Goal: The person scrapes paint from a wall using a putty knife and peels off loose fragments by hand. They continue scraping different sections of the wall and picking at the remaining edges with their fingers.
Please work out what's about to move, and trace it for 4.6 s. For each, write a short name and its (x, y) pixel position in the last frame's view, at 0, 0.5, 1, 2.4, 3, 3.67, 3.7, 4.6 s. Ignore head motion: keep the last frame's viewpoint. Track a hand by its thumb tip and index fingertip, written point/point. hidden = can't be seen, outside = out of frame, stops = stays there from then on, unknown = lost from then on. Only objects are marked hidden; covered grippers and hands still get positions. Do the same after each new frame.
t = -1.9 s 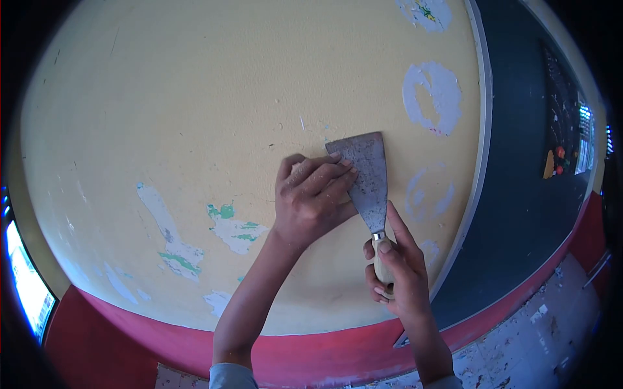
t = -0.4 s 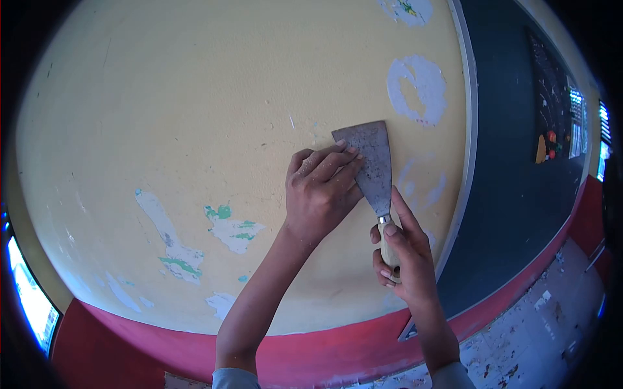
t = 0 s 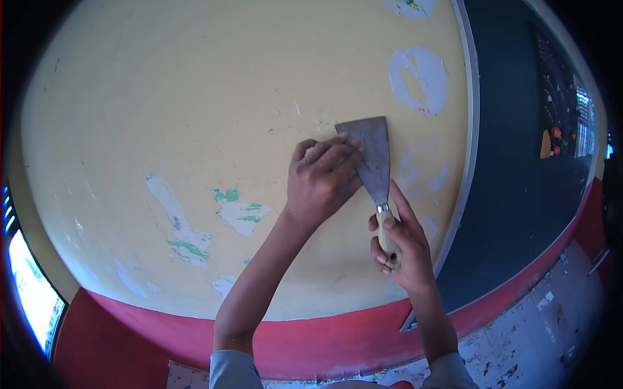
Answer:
putty knife with pale wooden handle: (376, 178) (358, 168) (345, 173) (378, 310) (361, 338) (364, 363) (365, 364) (404, 316)
left hand: (353, 169)/(360, 151) (336, 161)/(340, 143) (319, 163)/(325, 144) (329, 221)/(315, 183) (328, 261)/(319, 226) (364, 338)/(358, 303) (366, 340)/(362, 307) (393, 246)/(401, 229)
right hand: (387, 219)/(389, 180) (371, 215)/(377, 171) (351, 214)/(360, 171) (375, 345)/(390, 319) (361, 367)/(367, 348) outside/(375, 370) outside/(376, 370) (408, 343)/(409, 326)

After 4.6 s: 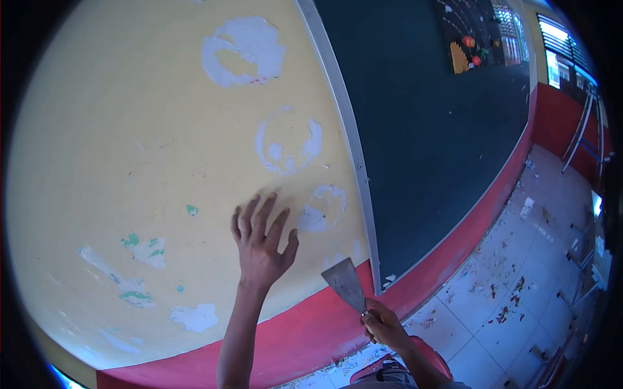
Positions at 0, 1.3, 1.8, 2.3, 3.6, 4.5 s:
putty knife with pale wooden handle: (350, 291) (364, 264) (370, 270) (378, 274) (385, 280) (389, 292)
left hand: (289, 230)/(288, 211) (309, 214)/(304, 211) (312, 199)/(313, 196) (304, 241)/(302, 244) (325, 206)/(326, 206) (346, 249)/(353, 229)
right hand: (365, 317)/(361, 298) (379, 289)/(375, 266) (384, 296)/(380, 274) (393, 298)/(388, 276) (401, 301)/(395, 283) (401, 313)/(397, 297)

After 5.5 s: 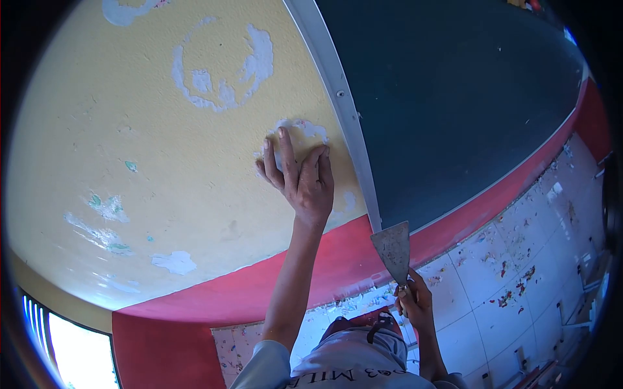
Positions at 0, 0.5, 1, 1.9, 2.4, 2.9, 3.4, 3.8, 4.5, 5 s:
putty knife with pale wooden handle: (396, 260) (411, 252) (396, 252) (412, 253) (411, 246) (430, 244) (434, 245) (413, 237) (390, 225) (400, 227)
left hand: (322, 150)/(322, 151) (316, 200)/(313, 203) (312, 209)/(308, 214) (325, 157)/(323, 156) (331, 149)/(328, 147) (326, 148)/(325, 147) (329, 145)/(326, 148) (333, 146)/(325, 149) (331, 145)/(327, 148) (335, 143)/(329, 148)
right hand: (401, 292)/(404, 267) (412, 282)/(417, 259) (399, 284)/(403, 259) (413, 285)/(418, 262) (413, 276)/(418, 254) (428, 275)/(433, 253) (433, 274)/(438, 253) (414, 270)/(418, 244) (389, 264)/(395, 232) (399, 266)/(403, 235)

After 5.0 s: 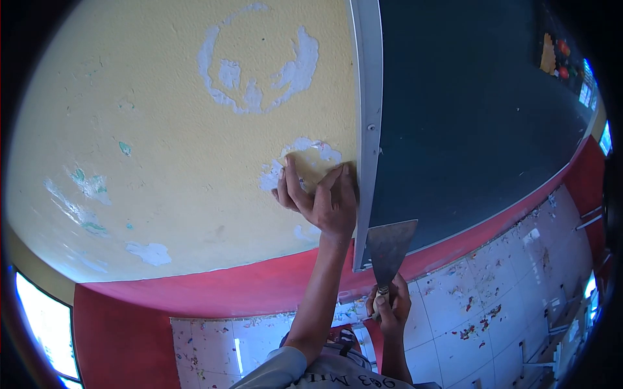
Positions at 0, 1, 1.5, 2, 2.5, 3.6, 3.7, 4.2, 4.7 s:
putty knife with pale wooden handle: (386, 260) (387, 266) (385, 268) (389, 274) (383, 272) (354, 213) (354, 217) (357, 232) (376, 199)
left hand: (342, 169)/(335, 173) (320, 176)/(336, 169) (325, 172)/(330, 166) (324, 169)/(331, 162) (293, 234)/(288, 233) (301, 150)/(298, 146) (294, 155)/(289, 153) (290, 239)/(289, 232) (237, 193)/(224, 202)
right hand: (380, 296)/(387, 267) (381, 302)/(389, 275) (378, 303)/(386, 275) (380, 308)/(391, 279) (376, 306)/(384, 280) (342, 251)/(357, 223) (343, 255)/(358, 227) (372, 272)/(378, 243) (403, 261)/(406, 223)

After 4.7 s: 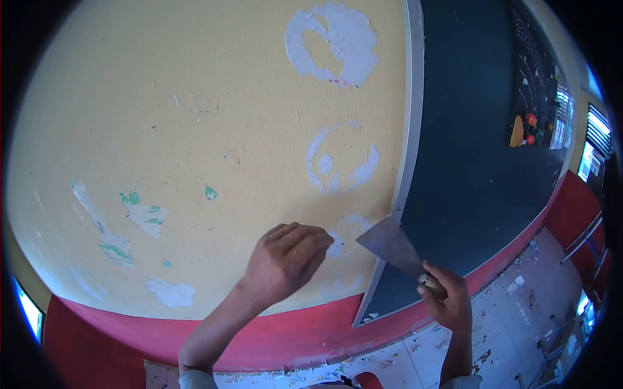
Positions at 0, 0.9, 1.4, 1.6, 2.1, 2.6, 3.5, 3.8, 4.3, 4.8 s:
putty knife with pale wooden handle: (401, 253) (367, 206) (371, 256) (352, 260) (319, 249) (338, 203) (358, 194) (322, 277) (375, 239) (380, 227)
left hand: (325, 247)/(321, 251) (311, 197)/(306, 156) (277, 199)/(287, 170) (272, 208)/(289, 183) (262, 191)/(282, 166) (262, 194)/(282, 168) (260, 190)/(281, 169) (268, 191)/(282, 166) (326, 208)/(333, 177) (333, 217)/(328, 182)
right hand: (419, 290)/(421, 266) (369, 250)/(382, 215) (376, 294)/(385, 262) (353, 298)/(364, 266) (317, 278)/(334, 247) (328, 250)/(346, 217) (345, 249)/(361, 219) (333, 316)/(346, 284) (357, 275)/(382, 250) (362, 256)/(387, 235)

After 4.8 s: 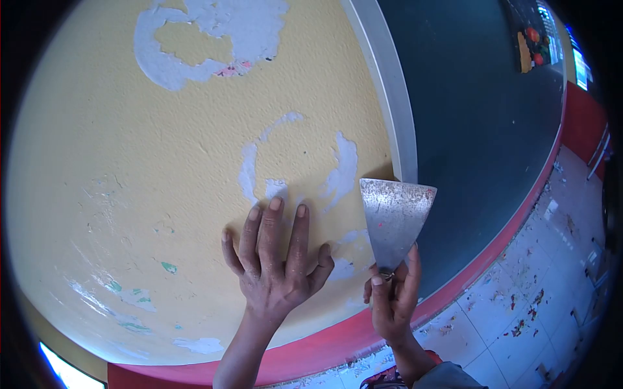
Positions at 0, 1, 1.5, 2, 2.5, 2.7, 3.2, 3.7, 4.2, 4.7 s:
putty knife with pale wooden handle: (391, 233) (346, 257) (353, 252) (342, 240) (345, 250) (342, 248) (354, 257) (345, 244) (357, 249) (341, 242)
left hand: (322, 245)/(297, 207) (324, 267)/(326, 255) (335, 258)/(323, 247) (321, 248)/(313, 240) (327, 257)/(315, 245) (323, 257)/(311, 244) (330, 262)/(324, 252) (316, 249)/(318, 241) (329, 254)/(330, 242) (312, 248)/(314, 238)
right hand: (376, 278)/(404, 240) (366, 315)/(364, 261) (370, 316)/(379, 260) (364, 311)/(370, 251) (363, 312)/(368, 255) (360, 314)/(368, 255) (369, 317)/(373, 261) (364, 306)/(369, 253) (381, 307)/(379, 259) (369, 301)/(366, 250)

